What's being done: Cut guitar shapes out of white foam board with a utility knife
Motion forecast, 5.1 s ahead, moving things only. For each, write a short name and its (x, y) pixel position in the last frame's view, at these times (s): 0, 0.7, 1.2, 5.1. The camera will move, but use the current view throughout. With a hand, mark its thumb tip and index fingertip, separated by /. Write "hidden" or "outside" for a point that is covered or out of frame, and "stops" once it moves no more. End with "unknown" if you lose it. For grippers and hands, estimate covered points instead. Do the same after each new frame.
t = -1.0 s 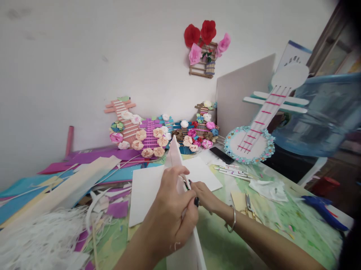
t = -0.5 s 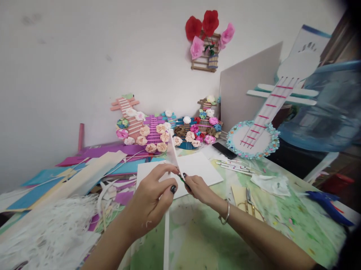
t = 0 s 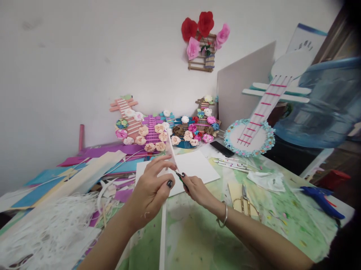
white foam board with guitar outline: (171, 182) (173, 185) (179, 197) hidden
green and black utility knife: (183, 179) (193, 184) (222, 171) (172, 158)
left hand: (168, 181)/(172, 191) (172, 181)/(175, 190) (206, 195)/(201, 197) unknown
right hand: (182, 172)/(187, 192) (194, 179)/(201, 199) (211, 164)/(210, 174) (165, 155)/(164, 156)

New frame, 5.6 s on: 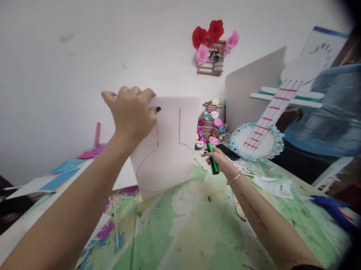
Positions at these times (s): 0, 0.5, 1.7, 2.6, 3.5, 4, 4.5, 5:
green and black utility knife: (212, 157) (206, 132) (181, 110) (180, 110) (180, 113) (180, 116) stops
left hand: (155, 104)/(154, 100) (149, 103)/(148, 100) (163, 100)/(162, 99) stops
right hand: (203, 152)/(204, 150) (200, 133)/(201, 129) (180, 119)/(183, 118) (180, 119)/(183, 118) (181, 123)/(182, 123) (180, 125)/(182, 125) (180, 127)/(181, 127) (182, 125)/(185, 123)

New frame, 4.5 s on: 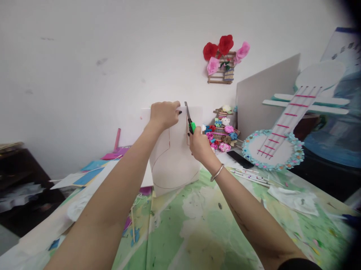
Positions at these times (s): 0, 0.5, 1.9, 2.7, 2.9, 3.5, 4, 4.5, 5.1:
green and black utility knife: (192, 125) (193, 124) (192, 121) (192, 124) (192, 126) (192, 133) (192, 136) (193, 139) (193, 143)
right hand: (191, 134)/(193, 134) (194, 132)/(196, 130) (193, 128)/(196, 128) (192, 131)/(195, 131) (192, 134)/(195, 133) (193, 141)/(195, 140) (194, 144)/(196, 142) (194, 146)/(195, 145) (193, 151)/(195, 149)

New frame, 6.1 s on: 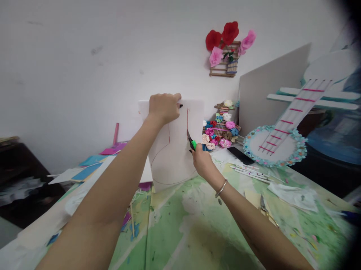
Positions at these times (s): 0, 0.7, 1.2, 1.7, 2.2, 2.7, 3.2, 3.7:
green and black utility knife: (193, 144) (193, 146) (193, 147) (193, 147) (193, 147) (192, 148) (196, 133) (215, 107)
right hand: (194, 151)/(195, 150) (193, 153)/(195, 151) (192, 154)/(195, 152) (192, 154)/(195, 152) (192, 155)/(195, 153) (192, 155)/(194, 153) (196, 141)/(197, 140) (203, 114)/(210, 108)

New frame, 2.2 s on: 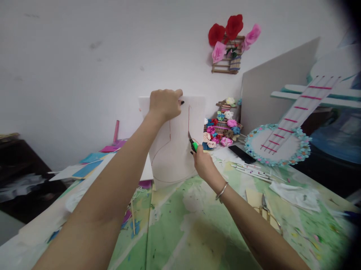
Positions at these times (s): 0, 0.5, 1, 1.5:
green and black utility knife: (194, 146) (194, 146) (198, 131) (218, 104)
right hand: (194, 153)/(196, 151) (194, 153)/(195, 151) (198, 139)/(199, 138) (206, 111)/(213, 105)

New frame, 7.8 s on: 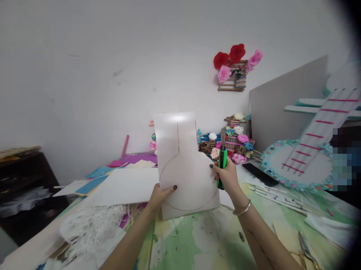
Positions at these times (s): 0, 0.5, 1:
green and black utility knife: (222, 159) (219, 153) (214, 142)

